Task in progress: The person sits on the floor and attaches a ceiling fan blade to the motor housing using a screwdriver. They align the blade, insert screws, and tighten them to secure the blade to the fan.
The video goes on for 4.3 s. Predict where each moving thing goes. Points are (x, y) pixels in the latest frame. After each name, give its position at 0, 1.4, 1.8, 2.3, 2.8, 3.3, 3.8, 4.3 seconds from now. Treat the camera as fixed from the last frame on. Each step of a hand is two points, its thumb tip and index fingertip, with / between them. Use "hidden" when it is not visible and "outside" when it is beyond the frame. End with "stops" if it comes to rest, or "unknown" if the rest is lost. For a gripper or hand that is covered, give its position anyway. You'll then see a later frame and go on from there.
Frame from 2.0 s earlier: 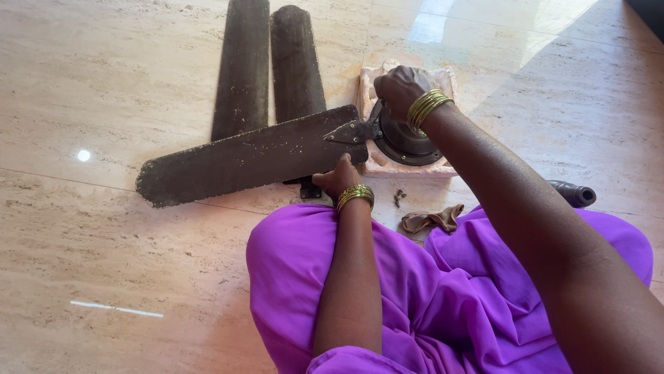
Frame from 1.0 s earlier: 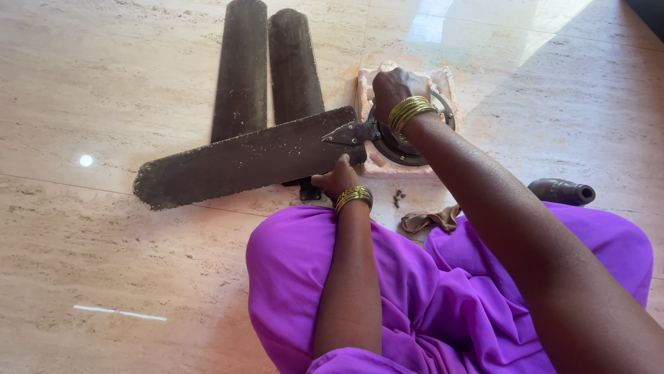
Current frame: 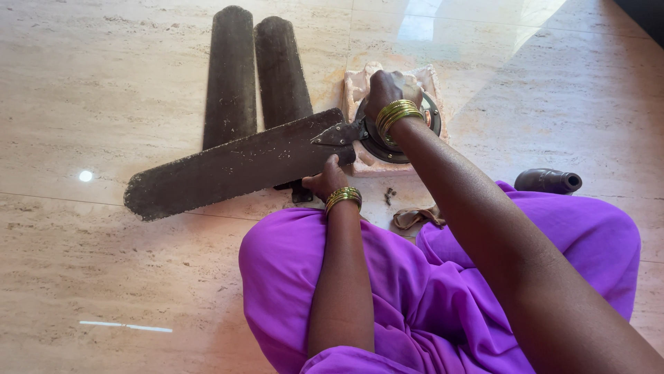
black-handled screwdriver: hidden (376, 124) (401, 149) (390, 128) (381, 120) (380, 119) (379, 118) (372, 118)
right hand: (371, 102)/(374, 86) (384, 127)/(385, 123) (402, 154)/(404, 141) (395, 127)/(395, 120) (387, 119)/(382, 116) (385, 119)/(381, 116) (384, 118)/(380, 116) (375, 112)/(377, 116)

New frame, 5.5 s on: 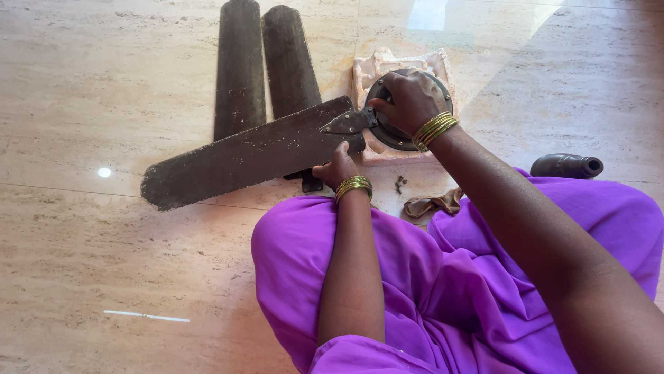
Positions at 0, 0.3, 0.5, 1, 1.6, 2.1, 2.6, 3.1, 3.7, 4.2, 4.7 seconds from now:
right hand: (371, 103)/(385, 94) (383, 100)/(390, 95) (379, 98)/(376, 94) (382, 104)/(393, 102) (388, 103)/(385, 94) (376, 102)/(394, 102) (383, 102)/(384, 96) (378, 106)/(397, 108) (387, 111)/(384, 100) (375, 105)/(389, 108) (377, 100)/(389, 105)

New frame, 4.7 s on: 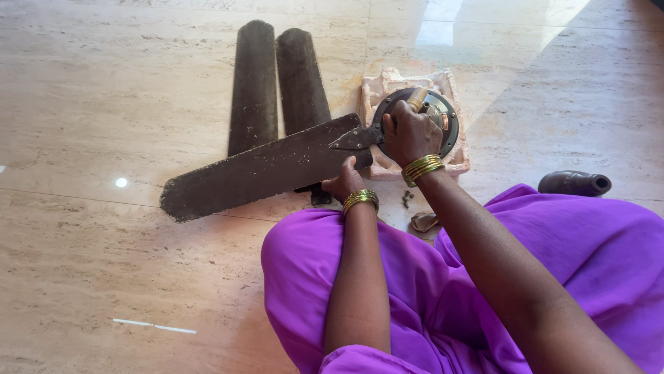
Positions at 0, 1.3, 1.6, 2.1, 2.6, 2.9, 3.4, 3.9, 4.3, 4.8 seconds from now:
black-handled screwdriver: (392, 123) (402, 117) (402, 112) (381, 123) (384, 127) hidden hidden hidden hidden (382, 126)
right hand: (385, 115)/(396, 121) (393, 110)/(401, 114) (390, 106)/(401, 112) (378, 127)/(384, 124) (395, 131)/(383, 128) (387, 129)/(379, 126) (385, 127)/(379, 126) (386, 128)/(383, 125) stops

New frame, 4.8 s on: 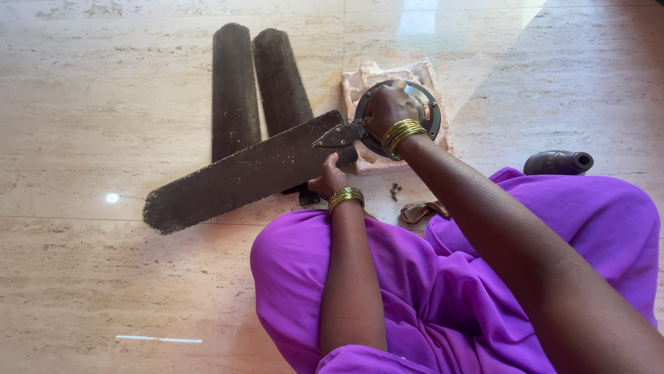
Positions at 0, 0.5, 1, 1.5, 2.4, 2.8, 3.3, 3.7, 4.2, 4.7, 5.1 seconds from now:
black-handled screwdriver: (367, 118) (379, 117) (378, 118) (377, 118) (365, 115) (364, 116) (367, 110) (371, 105) (365, 111) (366, 112) (370, 111)
right hand: (369, 121)/(369, 117) (376, 118)/(378, 111) (373, 124)/(375, 116) (372, 122)/(373, 117) (363, 130)/(355, 118) (367, 119)/(356, 116) (356, 118)/(362, 108) (355, 106)/(373, 105) (364, 113)/(363, 97) (360, 120)/(360, 110) (354, 113)/(372, 108)

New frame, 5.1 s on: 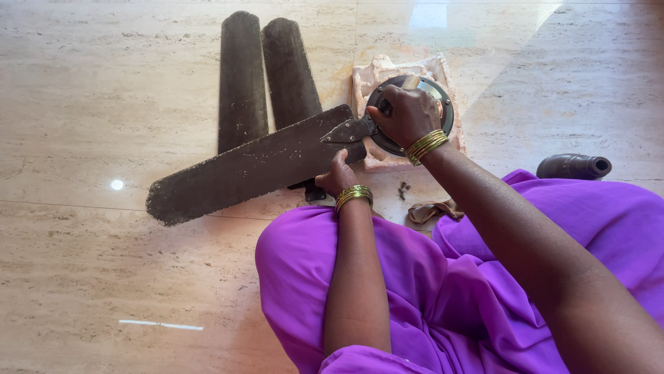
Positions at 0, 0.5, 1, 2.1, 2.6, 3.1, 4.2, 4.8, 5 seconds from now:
black-handled screwdriver: (384, 108) (378, 109) (381, 110) (386, 107) (386, 110) (388, 108) (402, 117) (485, 174) (480, 171)
left hand: (345, 151)/(326, 169) (344, 151)/(326, 169) (343, 150)/(326, 167) (343, 150)/(326, 168) (343, 150)/(325, 167) (344, 150)/(325, 167) (341, 153)/(322, 170) (348, 164)/(310, 178) (348, 168)/(306, 170)
right hand: (367, 110)/(386, 105) (379, 109)/(383, 100) (377, 119)/(369, 100) (373, 106)/(382, 100) (394, 116)/(375, 97) (375, 115)/(372, 101) (393, 115)/(405, 107) (489, 167)/(498, 163) (484, 163)/(492, 160)

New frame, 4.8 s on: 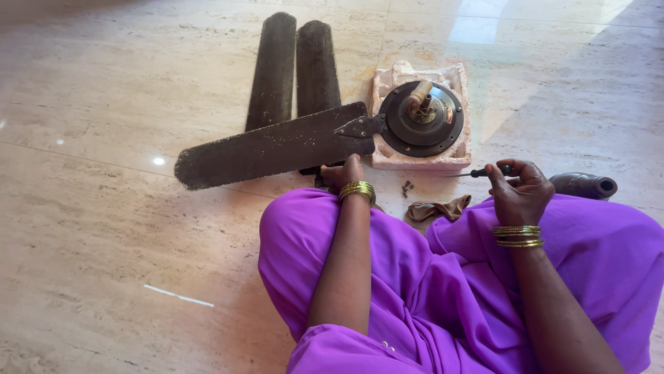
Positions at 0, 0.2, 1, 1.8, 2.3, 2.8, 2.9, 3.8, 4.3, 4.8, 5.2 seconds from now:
black-handled screwdriver: (485, 172) (480, 170) (469, 174) (467, 179) (467, 176) (464, 170) (464, 169) (462, 173) (460, 172) stops
dark brown fan blade: (272, 85) (272, 85) (272, 85) (272, 85) (272, 85) (272, 85) (272, 85) (267, 87) (269, 85) (255, 68) (220, 12)
left hand: (357, 157)/(321, 168) (356, 160)/(316, 159) (368, 168)/(340, 157) (371, 167)/(350, 159) (354, 148)/(337, 133) (282, 118)/(254, 104) (284, 119)/(251, 102) (288, 133)/(246, 101) (289, 133)/(249, 99) (276, 124)/(233, 78) (275, 83)/(215, 44)
right hand: (488, 166)/(498, 163) (485, 162)/(493, 160) (474, 164)/(481, 163) (472, 167)/(479, 168) (476, 165)/(482, 166) (472, 160)/(478, 159) (473, 160)/(478, 159) (469, 166)/(474, 164) (467, 165)/(472, 163) (465, 167)/(468, 165) (464, 167)/(468, 167)

